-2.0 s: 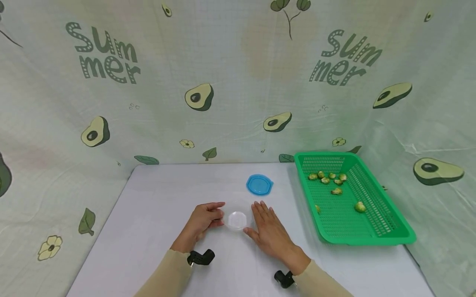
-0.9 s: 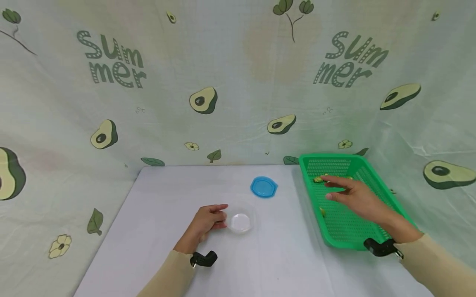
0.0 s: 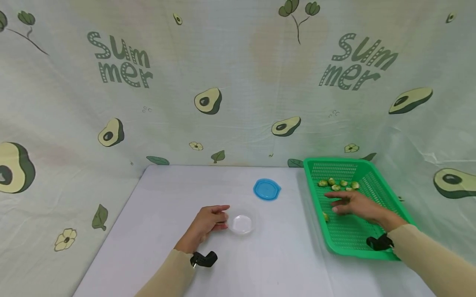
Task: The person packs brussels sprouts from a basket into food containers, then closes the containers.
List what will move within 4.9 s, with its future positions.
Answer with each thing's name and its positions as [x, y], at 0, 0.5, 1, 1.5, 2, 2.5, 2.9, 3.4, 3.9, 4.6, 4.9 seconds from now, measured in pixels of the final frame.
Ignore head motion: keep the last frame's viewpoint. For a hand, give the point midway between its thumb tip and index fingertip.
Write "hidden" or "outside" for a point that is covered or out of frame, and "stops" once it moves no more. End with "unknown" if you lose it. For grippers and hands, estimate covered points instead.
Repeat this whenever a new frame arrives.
brussels sprout: [326, 217] [326, 217] [325, 214] [324, 210] [324, 209] [324, 210] [325, 207] [328, 200] [334, 193] [333, 188] [330, 186]
right hand: [333, 205] [328, 211] [327, 212] [326, 208] [325, 211] [325, 213] [326, 211] [331, 202] [337, 195] [339, 190] [336, 188]

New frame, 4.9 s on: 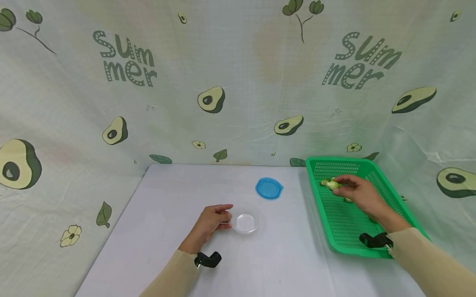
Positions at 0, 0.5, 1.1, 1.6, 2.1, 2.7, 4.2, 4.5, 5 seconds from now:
brussels sprout: [332, 185] [324, 184] [309, 186] [294, 191] [281, 196] [266, 203] [243, 209] [240, 211] [239, 213]
right hand: [339, 187] [329, 186] [314, 188] [299, 193] [286, 198] [269, 206] [244, 211] [241, 214] [240, 214]

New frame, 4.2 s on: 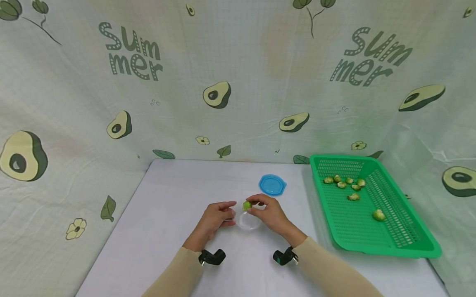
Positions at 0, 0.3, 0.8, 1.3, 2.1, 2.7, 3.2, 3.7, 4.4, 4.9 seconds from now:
brussels sprout: [247, 205] [244, 208] [243, 209] [242, 211] [244, 217] stops
right hand: [248, 208] [245, 210] [244, 211] [244, 211] [249, 206] [253, 202] [258, 203] [293, 193] [349, 175] [357, 182]

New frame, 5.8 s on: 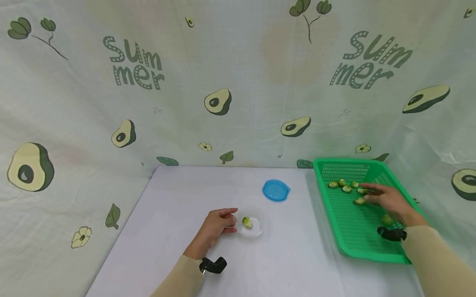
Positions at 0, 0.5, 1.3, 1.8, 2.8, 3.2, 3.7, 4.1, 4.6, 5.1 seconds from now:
brussels sprout: [359, 201] [353, 201] [352, 200] [345, 195] [344, 183] [342, 180] [336, 181] [330, 183] [320, 183] [307, 186]
right hand: [368, 193] [360, 197] [359, 202] [351, 198] [350, 184] [347, 182] [341, 182] [335, 184] [326, 185] [313, 187]

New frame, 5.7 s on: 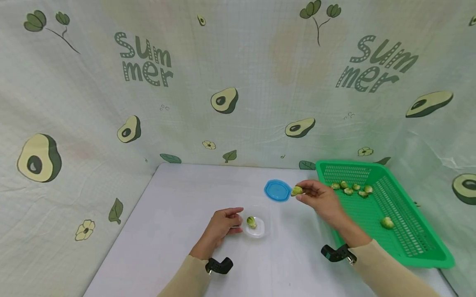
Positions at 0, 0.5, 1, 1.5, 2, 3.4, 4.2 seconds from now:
brussels sprout: [297, 191] [278, 199] [266, 209] [263, 212] [262, 213] [261, 223] [262, 222]
right hand: [299, 193] [281, 203] [268, 212] [265, 215] [264, 217] [263, 217] [265, 213]

